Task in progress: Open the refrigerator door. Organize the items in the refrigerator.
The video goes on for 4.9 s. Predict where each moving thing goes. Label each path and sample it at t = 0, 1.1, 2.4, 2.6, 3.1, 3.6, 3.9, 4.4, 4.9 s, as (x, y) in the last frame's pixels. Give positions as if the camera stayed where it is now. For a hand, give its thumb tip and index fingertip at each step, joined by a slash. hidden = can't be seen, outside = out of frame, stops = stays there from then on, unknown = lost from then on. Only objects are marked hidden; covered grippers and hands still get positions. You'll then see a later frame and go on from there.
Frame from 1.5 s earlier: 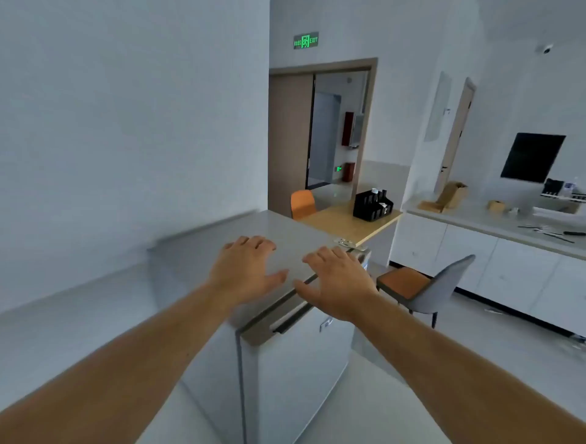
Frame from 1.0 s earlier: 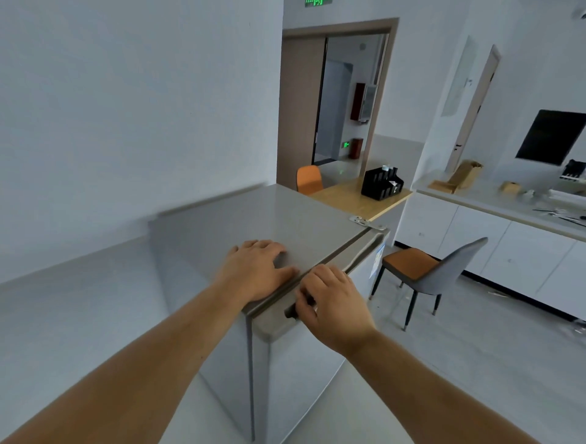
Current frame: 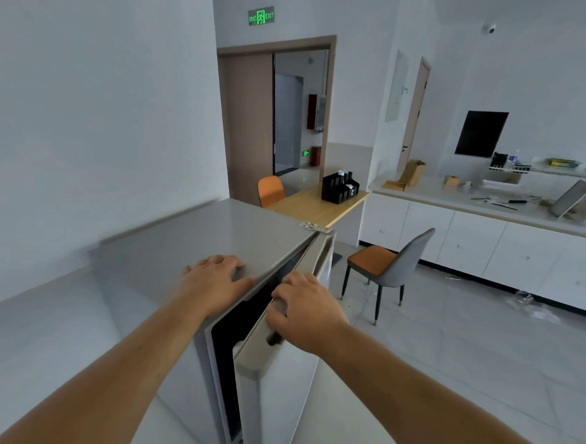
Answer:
refrigerator door: (288, 352) (350, 353) (390, 335) (390, 336) (395, 310) stops
white bread bag with yellow label: hidden (281, 344) (281, 344) (281, 344) (281, 344) (268, 326) (274, 320) (273, 299) (276, 298)
left hand: (254, 274)/(241, 264) (256, 276)/(252, 263) (256, 279)/(257, 265) (251, 284)/(247, 271) (291, 368)/(285, 340) (275, 344)/(258, 326) (280, 347)/(268, 336) (288, 316)/(279, 313) (245, 310)/(242, 310)
right hand: (269, 303)/(271, 296) (363, 309)/(359, 285) (404, 299)/(405, 262) (391, 302)/(405, 266) (310, 349)/(316, 318) (260, 319)/(274, 329) (277, 314)/(279, 321) (275, 296)/(269, 288) (257, 306)/(257, 296)

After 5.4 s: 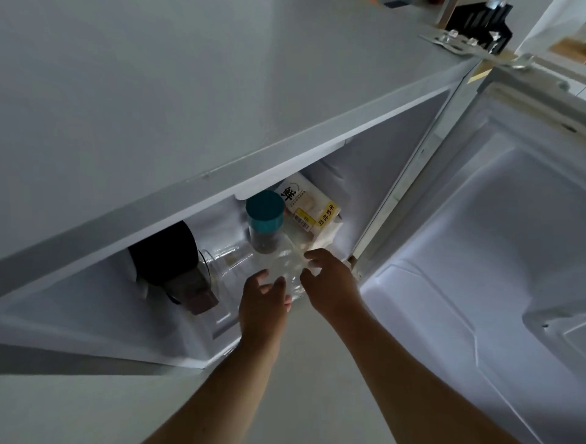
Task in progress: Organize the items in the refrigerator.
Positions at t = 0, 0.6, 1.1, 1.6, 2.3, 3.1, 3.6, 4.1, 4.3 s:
clear plastic cup: (229, 259) (229, 259) (229, 259) (229, 259) (281, 258) (280, 253) (273, 266) (265, 282) (265, 282)
dark brown lidded container: (167, 255) (167, 255) (167, 255) (167, 255) (167, 255) (167, 255) (163, 264) (197, 244) (223, 237)
left hand: (281, 275)/(269, 268) (277, 296)/(275, 287) (247, 283)/(229, 279) (263, 290)/(241, 268) (266, 300)/(266, 283) (271, 281)/(274, 266) (178, 267)/(222, 272) (217, 256)/(246, 254) (239, 250)/(267, 253)
right hand: (305, 268)/(305, 250) (298, 286)/(306, 273) (262, 272)/(265, 257) (271, 276)/(267, 263) (272, 255)/(290, 243) (284, 263)/(292, 232) (208, 226)/(224, 247) (217, 224)/(226, 239) (245, 228)/(250, 245)

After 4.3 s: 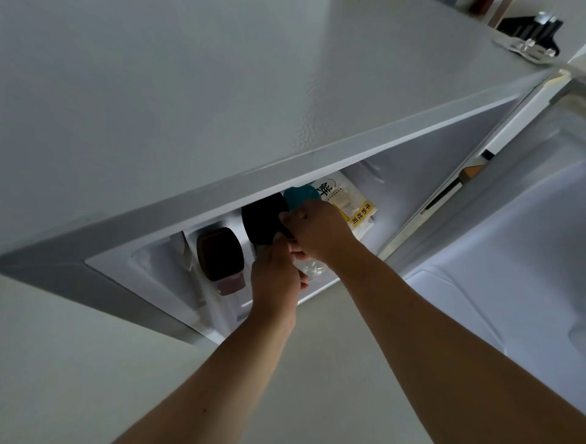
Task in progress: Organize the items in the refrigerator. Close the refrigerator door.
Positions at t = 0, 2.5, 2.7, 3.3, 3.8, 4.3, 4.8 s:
clear plastic cup: (313, 267) (313, 267) (313, 267) (333, 248) (341, 284) hidden hidden
clear plastic cup: (313, 265) (313, 265) (313, 265) (322, 252) (325, 279) outside outside
dark brown lidded container: (266, 221) (274, 240) stops
dark brown lidded container: (222, 259) (235, 249) stops
left hand: (278, 236)/(306, 241) (260, 278)/(275, 281) (276, 294)/(266, 290) (301, 246)/(299, 250) (311, 268)/(300, 265) (310, 357)/(303, 346) outside/(210, 435)
right hand: (285, 216)/(289, 232) (258, 279)/(241, 258) (330, 258)/(325, 257) (326, 234)/(324, 257) (331, 259)/(329, 265) (336, 347)/(325, 338) (248, 435)/(248, 420)

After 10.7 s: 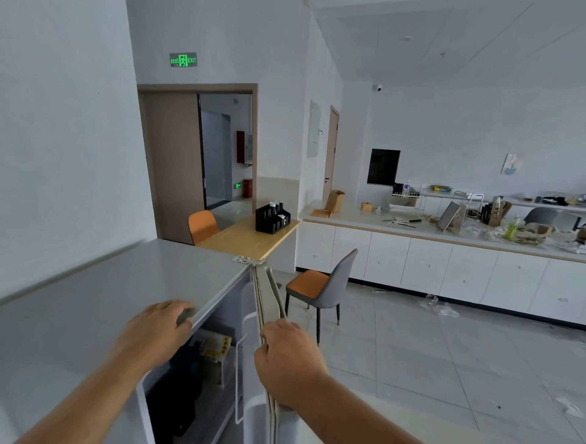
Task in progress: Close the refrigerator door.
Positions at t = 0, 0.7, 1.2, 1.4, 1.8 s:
refrigerator door: (270, 366) (236, 366) (209, 380) stops
right hand: (262, 339)/(260, 340) (230, 352)/(234, 355) (189, 352)/(193, 337) stops

